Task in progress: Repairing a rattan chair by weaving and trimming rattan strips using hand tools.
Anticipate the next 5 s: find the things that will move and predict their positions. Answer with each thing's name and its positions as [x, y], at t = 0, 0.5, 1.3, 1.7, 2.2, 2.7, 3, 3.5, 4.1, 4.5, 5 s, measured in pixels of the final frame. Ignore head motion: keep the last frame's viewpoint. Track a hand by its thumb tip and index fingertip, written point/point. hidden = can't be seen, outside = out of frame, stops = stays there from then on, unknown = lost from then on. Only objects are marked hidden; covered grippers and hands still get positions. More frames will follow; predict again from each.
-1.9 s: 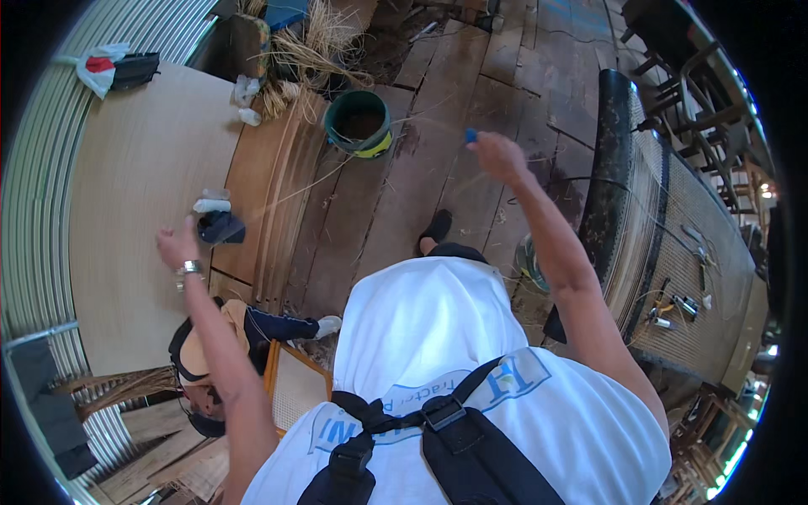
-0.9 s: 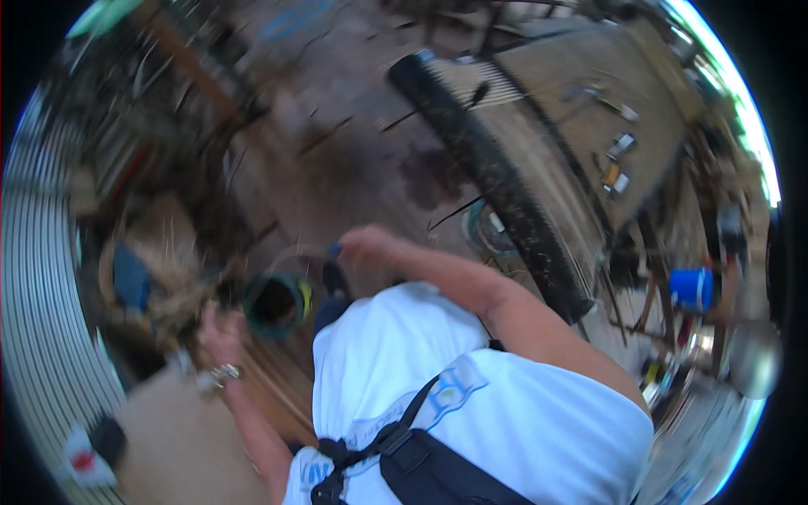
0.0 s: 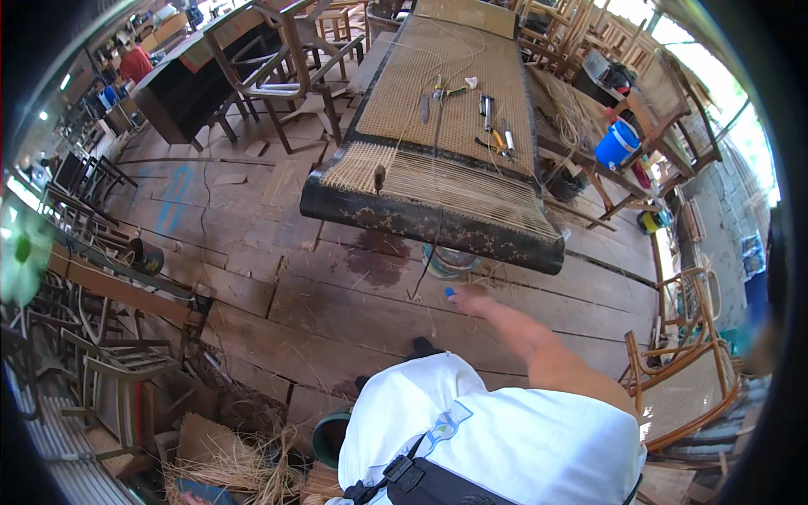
blue cloth: [449, 293] [332, 317] [444, 316] [395, 350] [496, 299] [359, 350] [357, 365] [420, 254] [419, 346] [543, 260] [463, 171]
long thin rattan strip: [302, 374] [273, 361] [325, 383] [365, 368] [272, 365] [373, 319] [320, 374] [306, 446] [322, 356] [277, 409] [250, 311]
small metal clippers: hidden hidden hidden hidden hidden hidden hidden hidden [248, 399] [259, 369] [275, 331]
left hand: [194, 475]/[199, 474] [296, 367]/[296, 370] [179, 444]/[175, 442] [328, 376]/[320, 372] [244, 418]/[246, 419] [355, 352]/[357, 357] [361, 362]/[357, 373] [275, 464]/[280, 466] [236, 375]/[233, 373] [228, 404]/[229, 404] [285, 320]/[284, 324]
right hand: [453, 305]/[455, 298] [323, 319]/[326, 316] [434, 320]/[436, 313] [396, 352]/[399, 347] [486, 303]/[493, 296] [368, 348]/[364, 344] [363, 360]/[357, 365] [434, 244]/[416, 250] [408, 346]/[407, 335] [556, 266]/[545, 262] [464, 161]/[471, 170]

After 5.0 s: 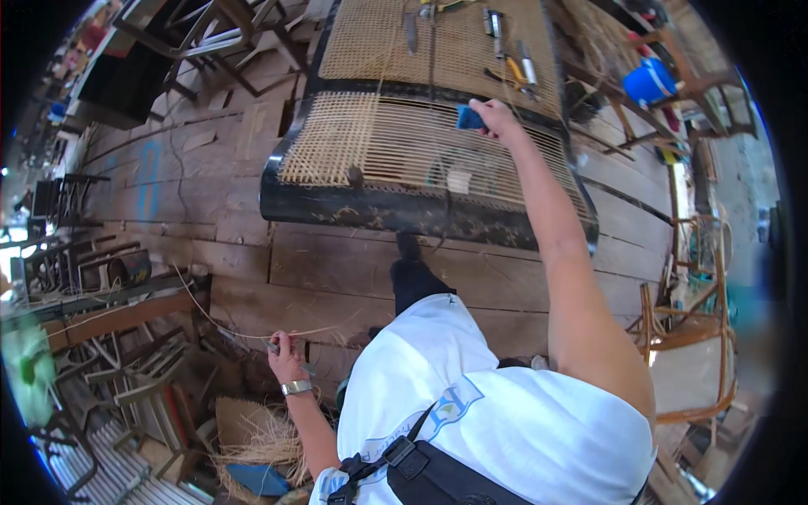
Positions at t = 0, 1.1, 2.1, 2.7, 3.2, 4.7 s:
blue cloth: [470, 119] [473, 77] stops
long thin rattan strip: [242, 335] [332, 284] [351, 302] [344, 312] [342, 316] [367, 297]
small metal clippers: [274, 347] [310, 273] [218, 262] [204, 273] [199, 270] [331, 268]
left hand: [281, 333]/[281, 336] [327, 278]/[327, 283] [220, 236]/[222, 233] [193, 244]/[200, 240] [197, 245]/[202, 243] [359, 276]/[360, 273]
right hand: [469, 102]/[478, 111] [354, 303]/[355, 295] [480, 366]/[480, 366] [477, 368]/[479, 368] [474, 375]/[477, 381] [380, 316]/[381, 319]

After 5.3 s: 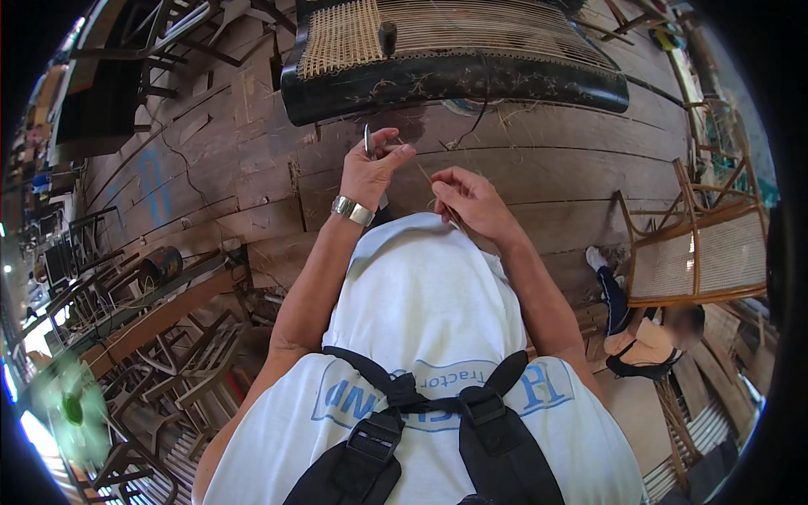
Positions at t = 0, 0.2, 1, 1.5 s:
long thin rattan strip: [425, 175] [411, 168] [448, 162] [491, 119]
small metal clippers: [369, 144] [362, 143] [344, 128] [318, 99]
left hand: [406, 146]/[400, 140] [384, 141]/[379, 138] [371, 129]/[374, 133] [347, 98]/[350, 107]
right hand: [437, 186]/[431, 187] [421, 185]/[420, 187] [513, 137]/[511, 137] [543, 110]/[543, 114]

